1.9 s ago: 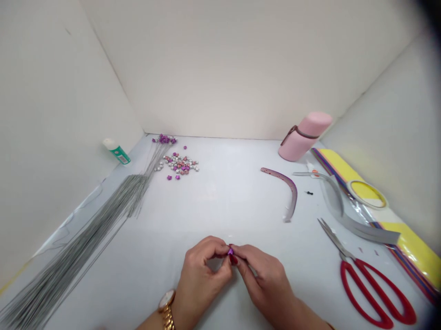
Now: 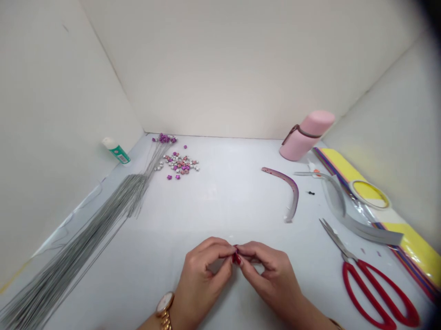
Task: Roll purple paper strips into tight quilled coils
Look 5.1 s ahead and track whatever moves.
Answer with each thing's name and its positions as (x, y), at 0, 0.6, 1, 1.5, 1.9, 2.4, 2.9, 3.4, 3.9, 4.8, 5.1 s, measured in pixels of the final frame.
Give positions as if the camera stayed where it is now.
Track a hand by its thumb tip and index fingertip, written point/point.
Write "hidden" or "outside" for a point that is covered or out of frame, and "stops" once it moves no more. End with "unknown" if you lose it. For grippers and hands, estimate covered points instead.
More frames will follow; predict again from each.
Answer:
left hand: (229, 257)/(238, 253) (227, 255)/(235, 255) (229, 254)/(236, 249) (228, 258)/(234, 256) (227, 257)/(233, 257) (225, 256)/(228, 261) (227, 257)/(236, 257) (228, 256)/(238, 249) (226, 256)/(232, 257) (227, 255)/(234, 256) (225, 255)/(232, 261)
right hand: (241, 258)/(233, 258) (242, 257)/(231, 250) (244, 254)/(233, 251) (244, 254)/(231, 249) (243, 256)/(232, 252) (241, 259)/(229, 254) (243, 256)/(229, 247) (243, 251)/(231, 246) (242, 257)/(230, 253) stops

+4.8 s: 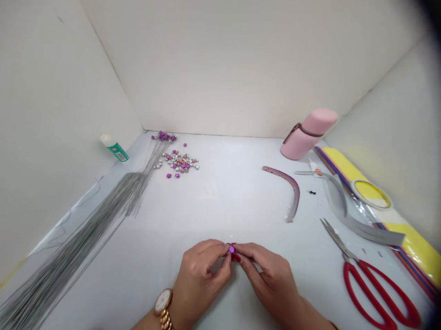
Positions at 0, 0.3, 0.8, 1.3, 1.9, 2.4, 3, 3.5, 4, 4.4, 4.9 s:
left hand: (227, 256)/(235, 257) (226, 256)/(232, 261) (229, 256)/(237, 254) (226, 256)/(232, 260) (226, 251)/(235, 248) (227, 255)/(234, 258) (227, 254)/(235, 249) (226, 255)/(229, 262) (228, 253)/(235, 253) (224, 246)/(231, 247) (231, 253)/(240, 247)
right hand: (245, 254)/(231, 251) (243, 257)/(228, 252) (244, 254)/(231, 249) (242, 258)/(229, 253) (244, 252)/(231, 246) (243, 254)/(230, 250) (243, 252)/(233, 248) (244, 257)/(228, 253) (239, 250)/(230, 252) (236, 246)/(234, 253) (238, 243)/(232, 260)

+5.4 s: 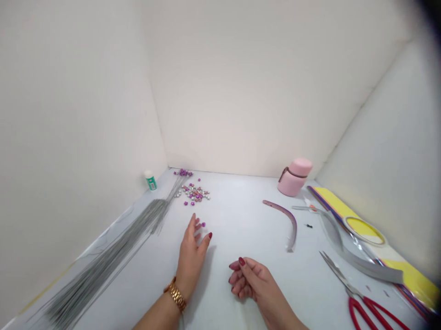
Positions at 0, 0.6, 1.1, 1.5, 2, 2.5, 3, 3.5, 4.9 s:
bunch of purple-and-white paper strips: (291, 216) (291, 216) (293, 219) (249, 231) (232, 278) (244, 297) (250, 292) (265, 259) (280, 234)
single purple paper strip: hidden hidden hidden hidden hidden hidden hidden (217, 255) (218, 267)
left hand: (208, 235)/(198, 217) (221, 257)/(231, 256) (225, 258)/(233, 259) (237, 264)/(238, 250) (240, 269)/(239, 276) (251, 281)/(248, 296) (249, 275)/(247, 294) (209, 238)/(210, 243) (221, 248)/(225, 258)
right hand: (240, 257)/(232, 269) (250, 257)/(244, 264) (292, 235)/(296, 232) (270, 254)/(257, 242) (247, 262)/(236, 268) (246, 272)/(240, 273) (247, 271)/(241, 269) (285, 236)/(284, 240) (275, 242)/(276, 229)

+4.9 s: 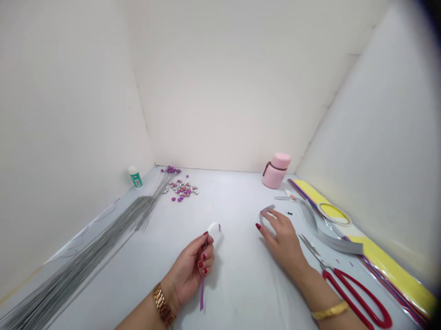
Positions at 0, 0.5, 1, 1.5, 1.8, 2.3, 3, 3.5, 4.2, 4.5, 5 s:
bunch of purple-and-white paper strips: (264, 220) (260, 230) stops
single purple paper strip: (206, 254) (228, 277) (216, 245) (230, 249) (231, 252) (235, 257) (230, 268) (227, 255) (224, 257) (228, 258) (243, 254)
left hand: (209, 236)/(212, 245) (235, 262)/(244, 276) (206, 239)/(201, 226) (223, 260)/(230, 254) (225, 262)/(234, 262) (237, 267)/(243, 261) (213, 241)/(214, 246) (212, 240)/(213, 245) (221, 253)/(221, 249) (225, 260)/(229, 265) (236, 277)/(240, 274)
right hand: (260, 227)/(260, 216) (241, 241)/(233, 238) (232, 261)/(226, 269) (237, 250)/(232, 249) (233, 251)/(231, 250) (235, 254)/(236, 253) (228, 259)/(225, 258) (237, 250)/(234, 255) (227, 254)/(230, 268) (227, 254)/(226, 254) (254, 231)/(253, 233)

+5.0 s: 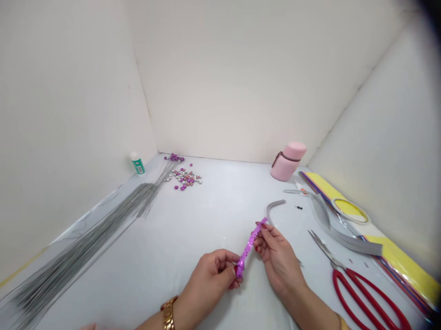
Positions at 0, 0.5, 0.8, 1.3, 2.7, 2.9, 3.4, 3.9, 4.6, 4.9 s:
single purple paper strip: (248, 248) (243, 237) (245, 236) (231, 243) (241, 234) (240, 234) (239, 234) (239, 236) (247, 232) (244, 237)
left hand: (240, 271)/(245, 269) (231, 259)/(238, 270) (230, 259)/(239, 259) (228, 252)/(232, 245) (234, 251)/(234, 258) (234, 255)/(235, 260) (227, 255)/(234, 270) (226, 254)/(230, 268) (229, 256)/(237, 275) (228, 261)/(231, 272)
right hand: (262, 225)/(261, 227) (236, 246)/(239, 261) (238, 243)/(238, 256) (234, 248)/(234, 256) (237, 246)/(241, 254) (236, 247)/(240, 257) (237, 245)/(240, 259) stops

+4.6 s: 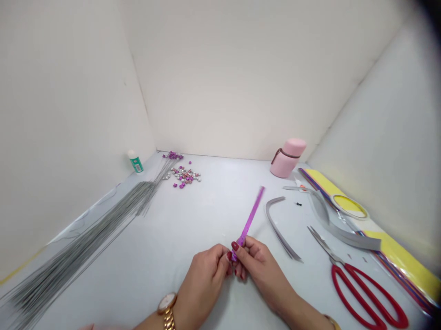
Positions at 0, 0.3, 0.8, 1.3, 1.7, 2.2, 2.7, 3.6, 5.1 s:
single purple paper strip: (246, 229) (243, 233) (248, 231) (245, 232) (248, 231) (236, 233) (237, 234) (238, 233) (230, 248)
left hand: (228, 253)/(236, 271) (226, 258)/(230, 269) (230, 254)/(233, 272) (226, 255)/(233, 271) (233, 251)/(234, 271) (228, 253)/(234, 264) (227, 255)/(234, 268) (236, 257)/(235, 263) (229, 246)/(229, 258)

